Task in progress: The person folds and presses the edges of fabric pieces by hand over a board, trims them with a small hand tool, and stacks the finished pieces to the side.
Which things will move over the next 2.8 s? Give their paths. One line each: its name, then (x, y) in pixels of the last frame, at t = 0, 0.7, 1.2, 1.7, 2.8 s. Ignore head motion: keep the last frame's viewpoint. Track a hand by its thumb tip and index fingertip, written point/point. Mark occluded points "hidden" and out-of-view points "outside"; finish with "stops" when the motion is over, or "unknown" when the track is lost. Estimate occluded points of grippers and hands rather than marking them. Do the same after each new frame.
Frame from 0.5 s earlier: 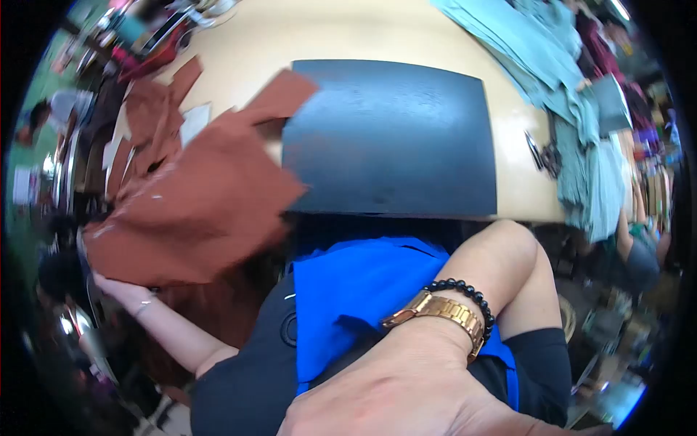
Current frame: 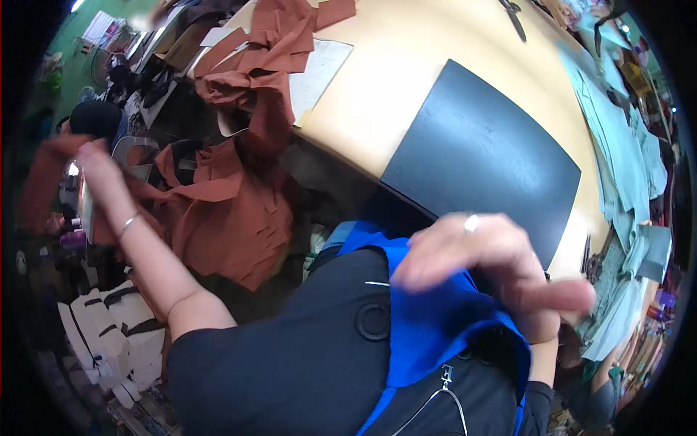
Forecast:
rust-brown fabric piece: (54, 172) (153, 310) (153, 310) hidden hidden
rust-brown fabric piece: (283, 33) (283, 33) (480, 54) (556, 203) (575, 171)
rust-brown fabric piece: (251, 93) (251, 93) (251, 93) (229, 78) (330, 71)
left hand: (91, 129)/(85, 135) (272, 50)/(256, 44) (523, 127)/(518, 126) (274, 71)/(245, 51) (475, 73)/(468, 72)
right hand: (605, 303)/(417, 275) (541, 230)/(534, 219) (545, 233)/(552, 212) (541, 228)/(570, 215) (596, 171)/(633, 150)

